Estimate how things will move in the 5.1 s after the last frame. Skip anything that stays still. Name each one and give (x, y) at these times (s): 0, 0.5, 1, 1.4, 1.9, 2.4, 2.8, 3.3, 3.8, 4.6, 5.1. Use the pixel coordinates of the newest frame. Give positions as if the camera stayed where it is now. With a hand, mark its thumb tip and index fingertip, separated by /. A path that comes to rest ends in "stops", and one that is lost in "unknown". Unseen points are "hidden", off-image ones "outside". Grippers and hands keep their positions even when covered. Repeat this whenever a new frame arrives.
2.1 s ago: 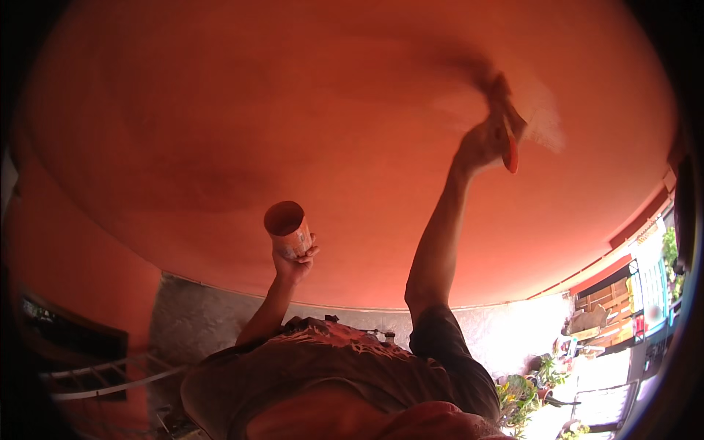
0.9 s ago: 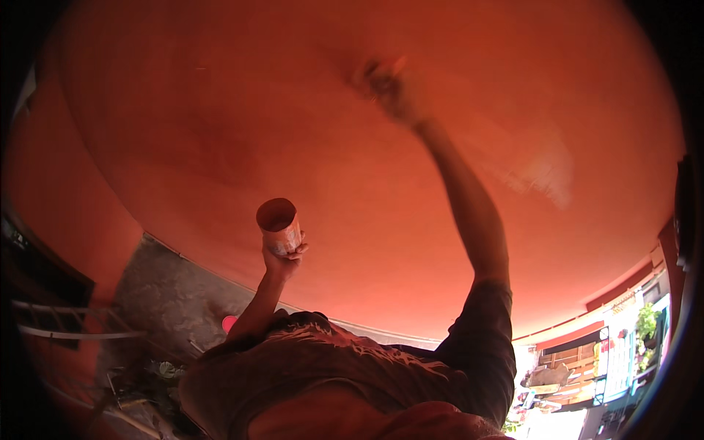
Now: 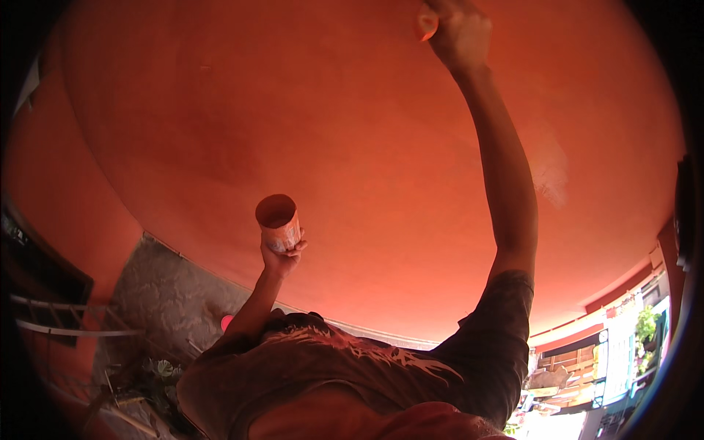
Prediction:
small orange paint can: (278, 222) (284, 217) (281, 218) (276, 214) (277, 215) (279, 214) (281, 216) (277, 217) (281, 213) (335, 241) (356, 260)
paintbrush with red-tipped handle: (429, 15) (439, 31) (357, 166) (512, 134) (530, 122) (384, 106) (375, 122) (379, 61) (352, 192) (388, 237) (397, 236)
left hand: (272, 225)/(294, 221) (272, 220)/(295, 217) (273, 222)/(295, 220) (267, 216)/(293, 218) (270, 218)/(293, 216) (270, 218)/(294, 216) (266, 220)/(295, 217) (266, 221)/(292, 214) (264, 215)/(294, 213) (323, 225)/(350, 249) (347, 233)/(372, 251)
right hand: (408, 8)/outside (412, 36)/(413, 30) (361, 168)/(353, 158) (493, 124)/(509, 112) (516, 103)/(517, 95) (380, 111)/(372, 101) (380, 125)/(370, 113) (375, 62)/(374, 53) (342, 198)/(344, 191) (379, 234)/(382, 230) (384, 239)/(386, 231)

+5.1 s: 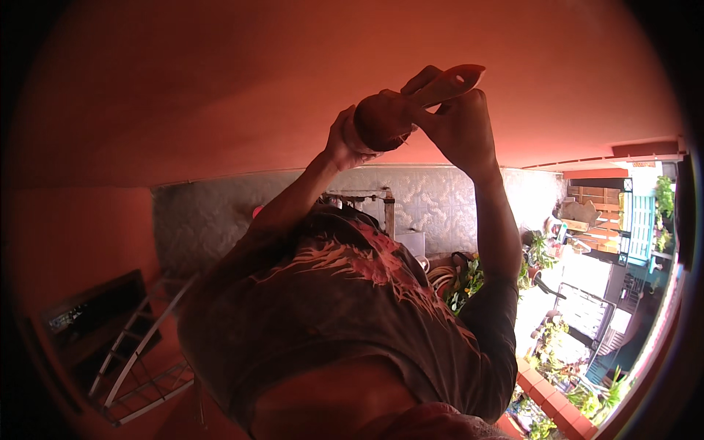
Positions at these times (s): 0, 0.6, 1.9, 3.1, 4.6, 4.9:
small orange paint can: (374, 126) (369, 130) (386, 130) (373, 125) (381, 159) (375, 155)
paintbrush with red-tipped handle: (424, 96) (387, 114) (407, 110) (439, 109) (420, 213) (425, 220)
left hand: (352, 99)/(389, 110) (346, 108)/(379, 110) (360, 109)/(392, 122) (346, 104)/(377, 116) (386, 144)/(399, 162) (381, 142)/(395, 158)
right hand: (407, 104)/(407, 92) (376, 126)/(381, 114) (402, 114)/(398, 110) (454, 107)/(452, 102) (426, 215)/(428, 208) (433, 220)/(434, 212)

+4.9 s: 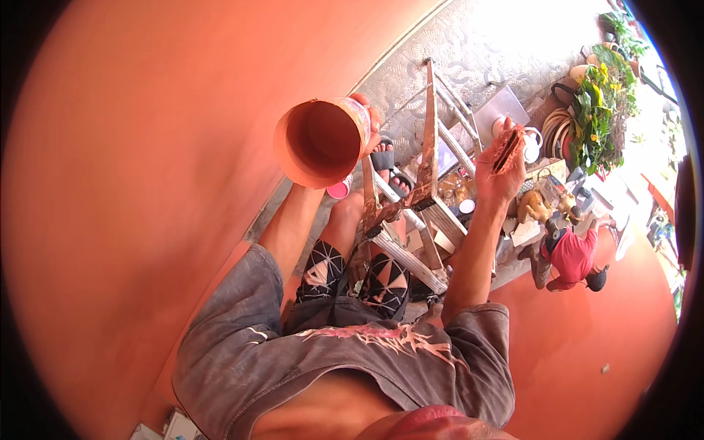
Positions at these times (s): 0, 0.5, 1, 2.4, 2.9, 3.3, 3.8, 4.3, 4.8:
small orange paint can: (323, 141) (323, 134) (328, 144) (231, 246) (229, 260) (229, 267) (231, 266) (230, 266) (230, 255)
paintbrush with red-tipped handle: (507, 151) (522, 155) (522, 133) (60, 282) (49, 331) (63, 332) hidden (63, 366) (87, 352)
left hand: (310, 109)/(365, 101) (312, 108)/(359, 100) (310, 138)/(344, 120) (231, 255)/(227, 237) (230, 262)/(226, 250) (231, 270)/(226, 258) (231, 269)/(228, 256) (231, 270)/(228, 257) (233, 258)/(231, 245)
right hand: (521, 144)/(514, 123) (528, 149)/(523, 131) (539, 139)/(529, 109) (53, 305)/(38, 277) unknown

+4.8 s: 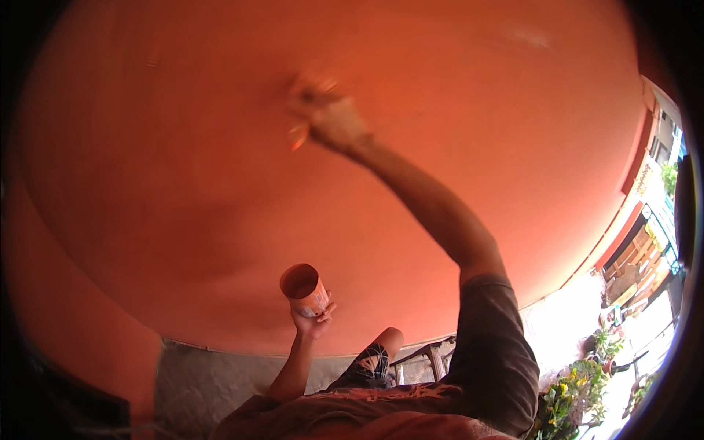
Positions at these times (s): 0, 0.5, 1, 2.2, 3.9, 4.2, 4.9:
small orange paint can: (305, 289) (317, 288) (311, 289) (302, 294) (307, 301) (303, 299) (297, 303)
paintbrush with red-tipped handle: (308, 108) (507, 105) (412, 125) (330, 198) (414, 6) (292, 170) (271, 185)
left hand: (299, 294)/(320, 285) (311, 291)/(332, 286) (308, 293)/(329, 286) (296, 299)/(320, 290) (298, 305)/(320, 294) (294, 305)/(315, 295) (289, 308)/(311, 298)
right hand: (306, 109)/(297, 97) (493, 96)/(493, 93) (414, 127)/(408, 126) (336, 196)/(326, 187) (384, 23)/(388, 11) (294, 161)/(285, 157) (274, 176)/(267, 168)

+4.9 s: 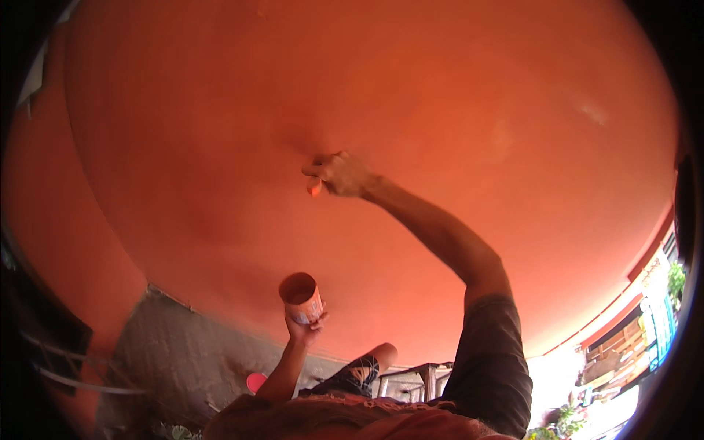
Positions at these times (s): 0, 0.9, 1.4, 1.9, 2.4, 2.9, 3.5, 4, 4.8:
small orange paint can: (301, 297) (304, 297) (304, 297) (306, 297) (304, 298) (312, 293) (307, 294) (308, 295) (320, 293)
paintbrush with red-tipped handle: (319, 175) (371, 120) (312, 165) (335, 156) (428, 24) (406, 146) (329, 178) (387, 164) (451, 212)
left hand: (292, 299)/(317, 297) (292, 298)/(321, 295) (292, 300)/(320, 295) (294, 299)/(319, 295) (290, 301)/(319, 298) (298, 295)/(324, 296) (300, 297)/(322, 296) (301, 298)/(321, 294) (307, 291)/(334, 294)
right hand: (325, 167)/(321, 158) (374, 126)/(367, 119) (321, 160)/(317, 157) (329, 152)/(324, 140) (422, 26)/(422, 16) (403, 152)/(399, 140) (334, 179)/(328, 168) (385, 170)/(379, 158) (451, 209)/(458, 204)

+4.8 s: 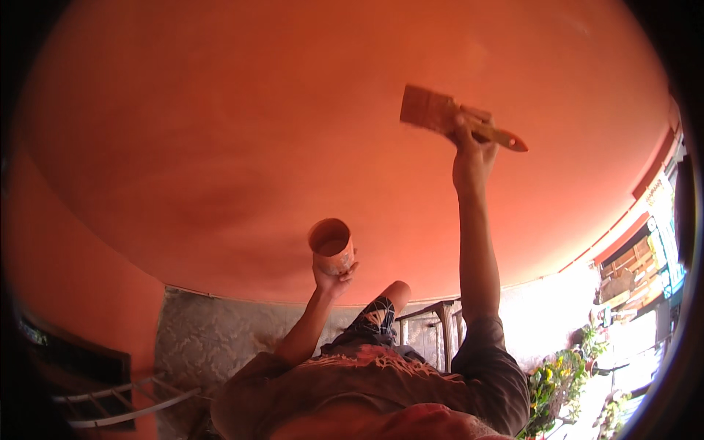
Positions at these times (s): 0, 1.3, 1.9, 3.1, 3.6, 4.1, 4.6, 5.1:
small orange paint can: (332, 245) (405, 287) (415, 299) (420, 309) (422, 310) (418, 318) (425, 313) (415, 305)
paintbrush with red-tipped handle: (460, 120) (411, 277) (432, 286) (437, 291) (426, 298) (436, 313) (438, 295) (428, 304)
left hand: (318, 247)/(348, 243) (385, 264)/(416, 281) (402, 272)/(424, 278) (399, 283)/(427, 295) (399, 282)/(427, 295) (401, 287)/(425, 300) (400, 285)/(429, 300) (397, 280)/(425, 292)
right hand: (461, 116)/(465, 110) (397, 283)/(409, 278) (420, 289)/(430, 287) (435, 285)/(436, 282) (427, 303)/(438, 302) (444, 327)/(443, 324) (435, 303)/(444, 302) (430, 302)/(429, 289)

